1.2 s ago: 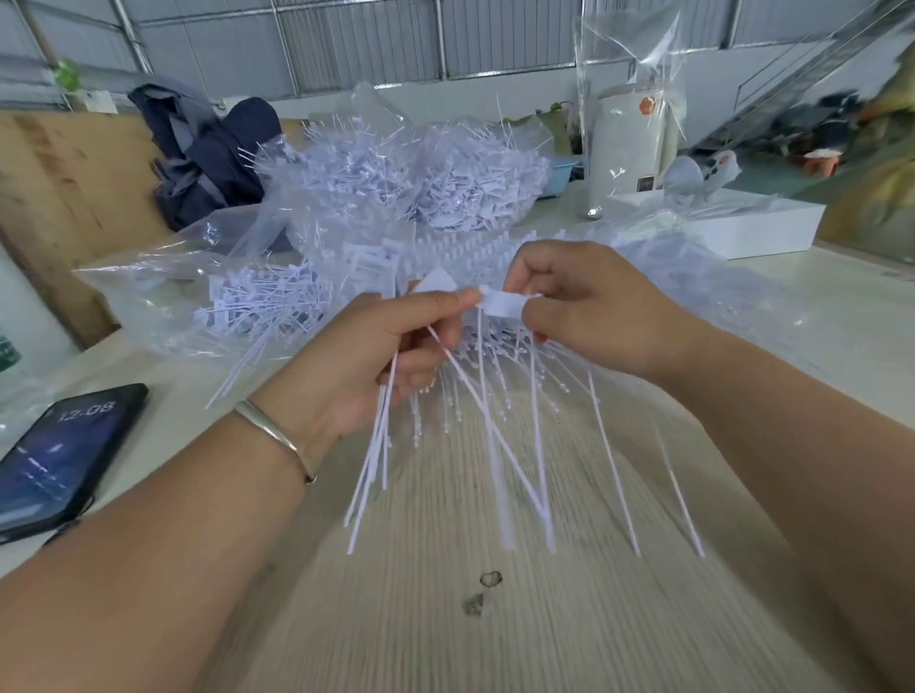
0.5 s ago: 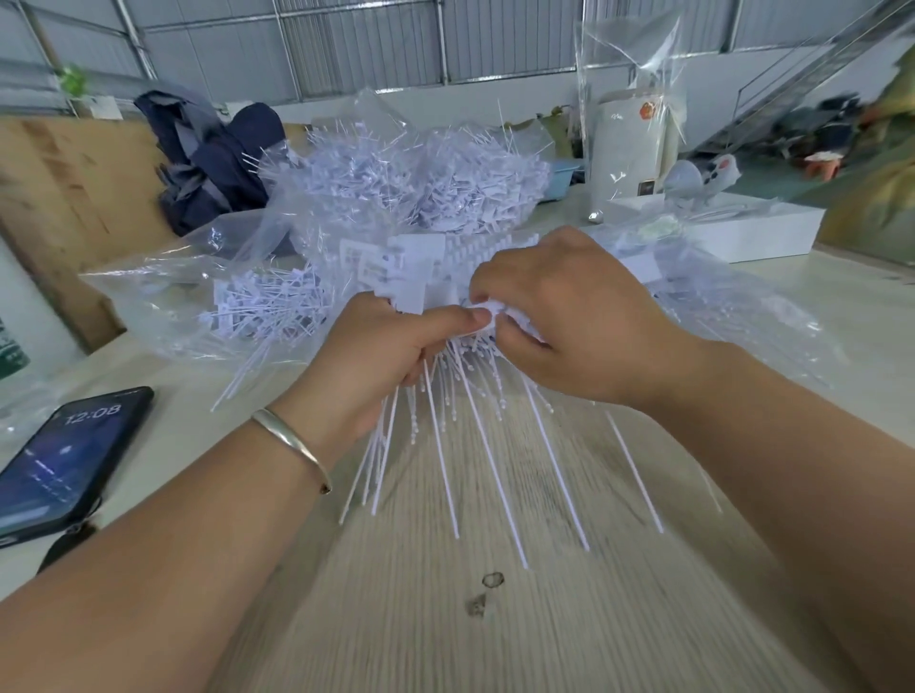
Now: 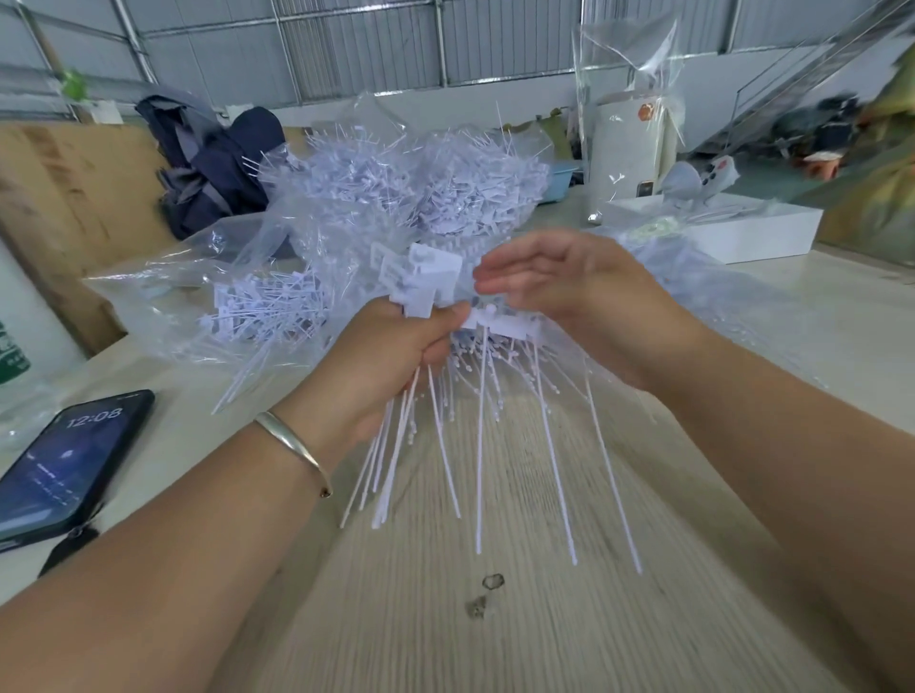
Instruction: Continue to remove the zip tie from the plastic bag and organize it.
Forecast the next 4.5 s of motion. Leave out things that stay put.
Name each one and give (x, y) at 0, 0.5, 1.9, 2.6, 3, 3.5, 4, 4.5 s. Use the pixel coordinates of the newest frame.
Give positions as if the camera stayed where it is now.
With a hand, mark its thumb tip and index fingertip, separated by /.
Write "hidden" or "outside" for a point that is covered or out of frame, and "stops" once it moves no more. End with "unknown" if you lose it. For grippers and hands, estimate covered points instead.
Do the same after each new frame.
bunch of white zip ties: (415, 297) (403, 296) (419, 301) (419, 300) (455, 320) (419, 310) (425, 307) (418, 302)
strip of joined white zip ties: (508, 326) (497, 324) (500, 336) (497, 316) (524, 363) (505, 341) (502, 339) (501, 318)
left hand: (466, 308)/(447, 336) (460, 297)/(432, 327) (489, 293)/(475, 350) (483, 302)/(470, 328) (506, 366)/(484, 380) (498, 317)/(481, 344) (501, 317)/(489, 365) (482, 322)/(472, 326)
right hand: (510, 309)/(485, 268) (491, 312)/(492, 313) (508, 344)/(471, 334) (504, 315)/(498, 309) (522, 354)/(510, 348) (527, 337)/(503, 335) (488, 338)/(492, 330) (513, 315)/(511, 311)

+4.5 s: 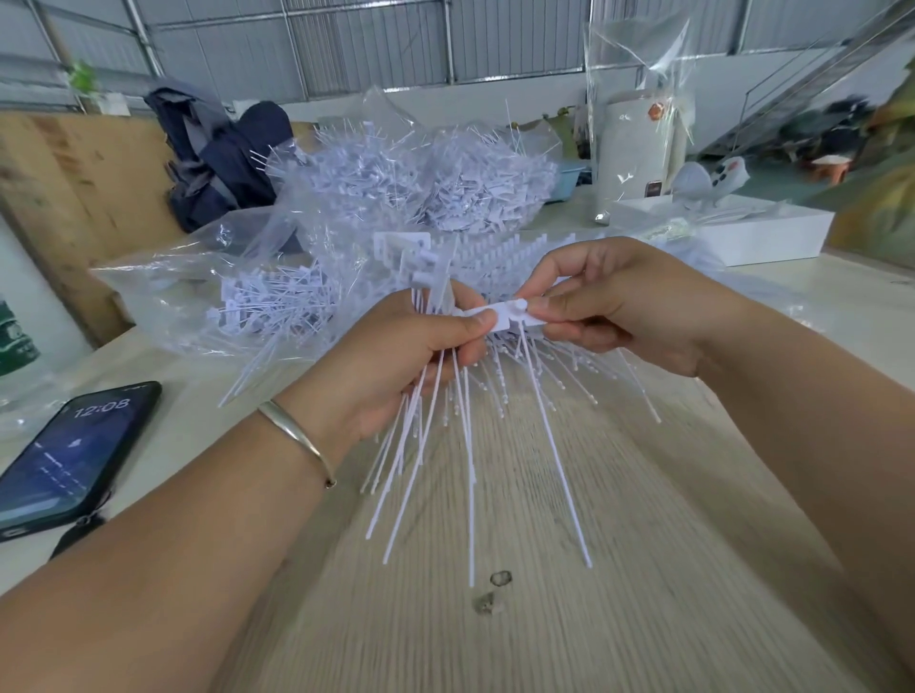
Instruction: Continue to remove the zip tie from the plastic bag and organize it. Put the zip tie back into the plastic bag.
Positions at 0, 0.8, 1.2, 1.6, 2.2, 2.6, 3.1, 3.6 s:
bunch of white zip ties: (429, 297) (423, 292) (415, 285) (420, 304) (390, 309) (324, 174) hidden hidden
strip of joined white zip ties: (512, 314) (536, 299) (505, 282) hidden hidden hidden hidden hidden
left hand: (492, 319)/(483, 322) (513, 313)/(494, 314) (497, 271)/(475, 306) (460, 233)/(461, 274) (415, 204)/(439, 237) (266, 203)/(305, 263) (206, 327)/(220, 327) (228, 322)/(243, 321)
right hand: (523, 312)/(522, 308) (534, 298)/(541, 308) (488, 290)/(499, 291) (461, 271)/(476, 250) (385, 401)/(395, 431) (354, 210)/(395, 253) (332, 302)/(331, 312) (290, 280)/(306, 268)

